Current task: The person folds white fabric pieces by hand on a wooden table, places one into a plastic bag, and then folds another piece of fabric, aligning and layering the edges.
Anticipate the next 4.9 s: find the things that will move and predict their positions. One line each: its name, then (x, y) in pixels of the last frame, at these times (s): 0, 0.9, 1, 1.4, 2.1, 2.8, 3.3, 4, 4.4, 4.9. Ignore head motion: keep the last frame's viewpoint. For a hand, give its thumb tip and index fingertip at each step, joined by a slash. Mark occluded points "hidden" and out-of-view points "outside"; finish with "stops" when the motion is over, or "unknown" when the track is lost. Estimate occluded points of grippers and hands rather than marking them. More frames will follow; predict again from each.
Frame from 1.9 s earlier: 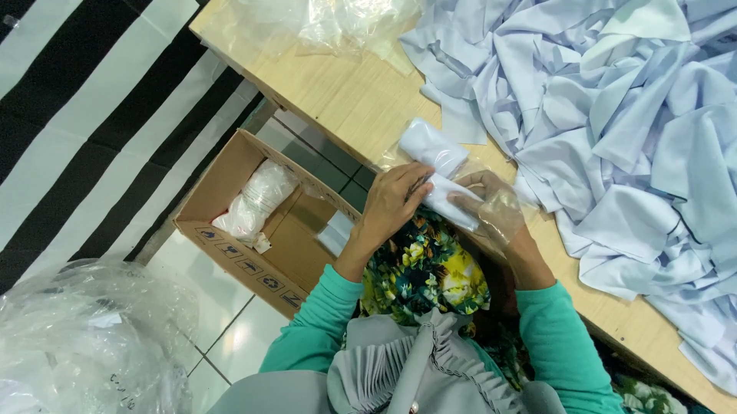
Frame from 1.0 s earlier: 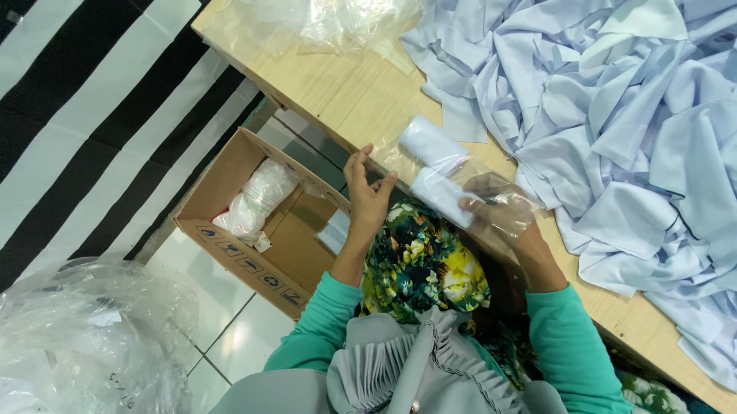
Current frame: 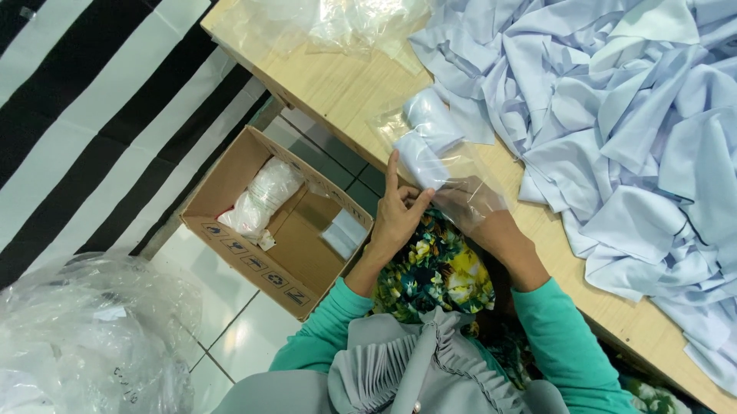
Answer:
clear plastic bag: (441, 163) (443, 158) (444, 157) (455, 161) (463, 170) (508, 144) (504, 100) (472, 167) (462, 195) (460, 195)
folded white fabric bundle: (419, 160) (405, 134) (405, 134) (405, 134) (426, 158) (478, 195) (510, 126) (456, 144) (455, 149) (455, 152)
folded white fabric bundle: (432, 118) (436, 117) (436, 117) (436, 117) (462, 130) (445, 177) (473, 119) (490, 150) (490, 156) (491, 160)
left hand: (429, 189)/(392, 153) (423, 190)/(415, 163) (415, 180)/(416, 162) (444, 192)/(446, 157) (456, 148)/(479, 131) (472, 154)/(478, 129) (469, 131)/(470, 112) (441, 183)/(429, 184) (429, 199)/(446, 198) (428, 201)/(452, 203)
right hand: (438, 199)/(435, 198) (431, 189)/(422, 172) (439, 199)/(433, 182) (497, 225)/(499, 222) (541, 273)/(516, 263) (483, 201)/(510, 164) (504, 134)/(509, 125) (494, 199)/(495, 202) (498, 222)/(478, 203) (487, 239)/(462, 211)

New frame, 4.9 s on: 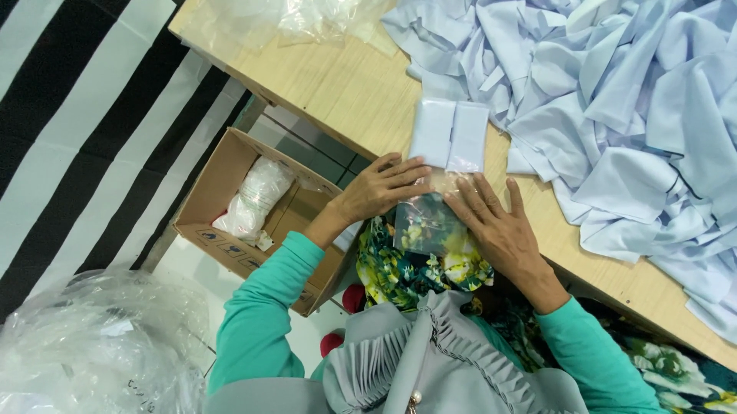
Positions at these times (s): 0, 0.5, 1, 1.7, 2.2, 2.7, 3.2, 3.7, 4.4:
clear plastic bag: (442, 178) (443, 178) (444, 168) (445, 162) stops
folded white fabric bundle: (433, 133) (433, 133) (433, 133) (433, 133) (433, 133) (430, 140) (428, 153) stops
folded white fabric bundle: (468, 138) (468, 138) (468, 138) (468, 138) (468, 138) (466, 145) (465, 157) (464, 166) (467, 155)
left hand: (411, 187)/(434, 187) (408, 222)/(422, 218) (414, 219)/(421, 213) (397, 196)/(396, 182) (402, 206)/(413, 195) (406, 195)/(417, 190) (408, 190)/(418, 183) (407, 160)/(413, 159) (412, 156)/(411, 142)
right hand: (473, 219)/(445, 194) (469, 222)/(447, 196) (460, 228)/(455, 213) (481, 207)/(487, 184) (463, 221)/(470, 189) (471, 203)/(466, 194) (479, 183)/(483, 198) (475, 165)/(477, 172) (429, 195)/(433, 175)

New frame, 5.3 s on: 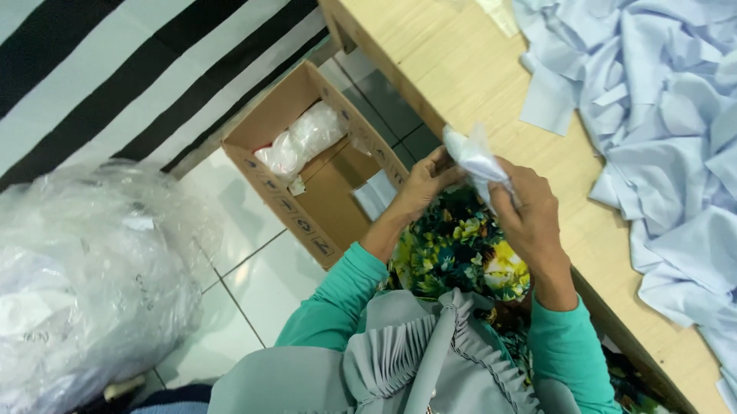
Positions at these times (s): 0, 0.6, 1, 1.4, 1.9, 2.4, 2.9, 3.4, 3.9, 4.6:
clear plastic bag: (477, 161) (343, 162) (336, 167) (342, 165) (346, 158) (373, 164) stops
folded white fabric bundle: (466, 151) (334, 150) (329, 159) (333, 157) (339, 152) (370, 157) stops
folded white fabric bundle: (488, 174) (354, 177) (346, 177) (351, 173) (356, 167) (379, 172) stops
long white fabric piece: hidden hidden hidden hidden hidden hidden (727, 268) (736, 259) (681, 261) (716, 258)
left hand: (465, 169)/(461, 138) (338, 159)/(341, 161) (332, 158)/(326, 172) (337, 152)/(325, 171) (340, 162)/(320, 158) (363, 126)/(348, 110) (617, 143)/(638, 145) outside (697, 236)/outside (689, 226)/(697, 216)
right hand: (499, 182)/(486, 159) (362, 157)/(368, 130) (366, 185)/(359, 177) (371, 190)/(372, 196) (365, 188)/(362, 191) (546, 247)/(532, 229) outside outside (664, 314)/(653, 303) outside

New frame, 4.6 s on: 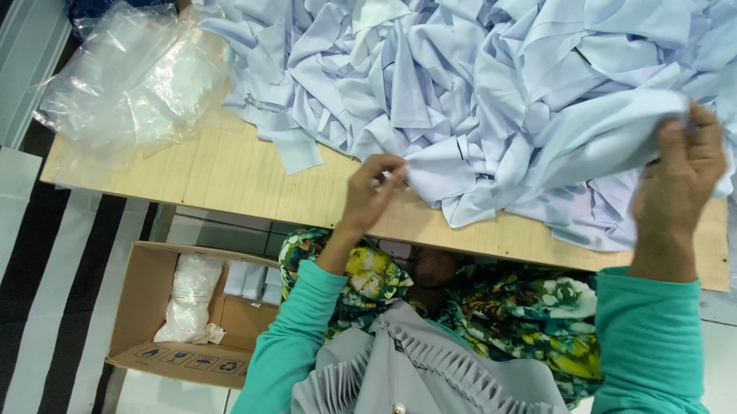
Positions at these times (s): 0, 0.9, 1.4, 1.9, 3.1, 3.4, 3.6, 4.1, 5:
long white fabric piece: (449, 173) (426, 165) (410, 168) (404, 170) (394, 182) (393, 182) (389, 182) (402, 185) (408, 182)
crumpled white fabric piece: (605, 136) (570, 130) (654, 126) (624, 137) hidden hidden hidden hidden hidden
left hand: (404, 173)/(402, 164) (355, 160)/(369, 162) (343, 164)/(347, 165) (330, 169)/(324, 179) (308, 175)/(304, 170) (303, 179)/(299, 170) (294, 177)/(295, 169) (344, 172)/(347, 161) (392, 183)/(392, 161)
right hand: (670, 119)/(684, 105) (512, 165)/(513, 141) (591, 165)/(600, 119) (507, 164)/(488, 183) (488, 213)/(469, 195) (504, 206)/(490, 189) (490, 212)/(481, 192) (497, 198)/(487, 187) (457, 195)/(455, 194)

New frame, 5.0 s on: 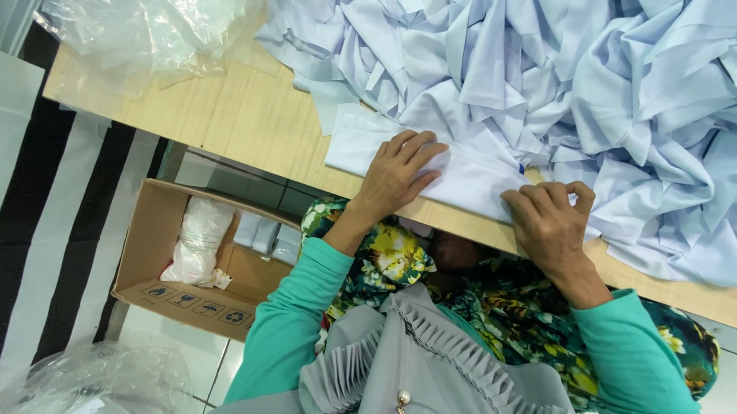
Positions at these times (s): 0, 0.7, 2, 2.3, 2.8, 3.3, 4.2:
long white fabric piece: (455, 170) (456, 172) (415, 186) (432, 197) (438, 198) stops
left hand: (440, 171)/(445, 145) (437, 167)/(441, 146) (319, 201)/(329, 204) (329, 185)/(335, 184) (366, 136)/(327, 150) (363, 139)/(355, 139) (392, 133)/(387, 124)
right hand: (510, 195)/(509, 194) (505, 191)/(506, 188) (513, 231)/(501, 223) (530, 211)/(524, 212) (533, 182)/(538, 208) (528, 196)/(532, 204) (531, 205)/(530, 185)

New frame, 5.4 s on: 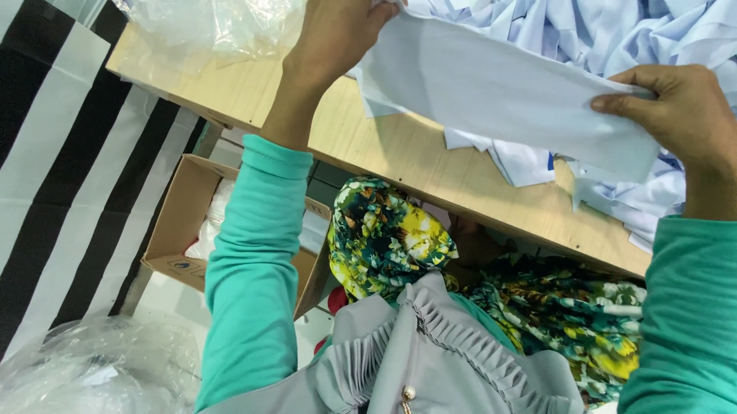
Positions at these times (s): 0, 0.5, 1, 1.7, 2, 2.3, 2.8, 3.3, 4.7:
long white fabric piece: (501, 94) (478, 111) (443, 155) (454, 162) (454, 159) (441, 150) (434, 152) (437, 160) (458, 160)
right hand: (596, 101)/(601, 94) (589, 152)/(579, 137) (553, 206)/(535, 200) (657, 226)/(637, 227) (645, 211)/(635, 199) (513, 173)/(492, 172) (485, 148)/(500, 125) (492, 149)/(496, 143) (559, 177)/(541, 169)

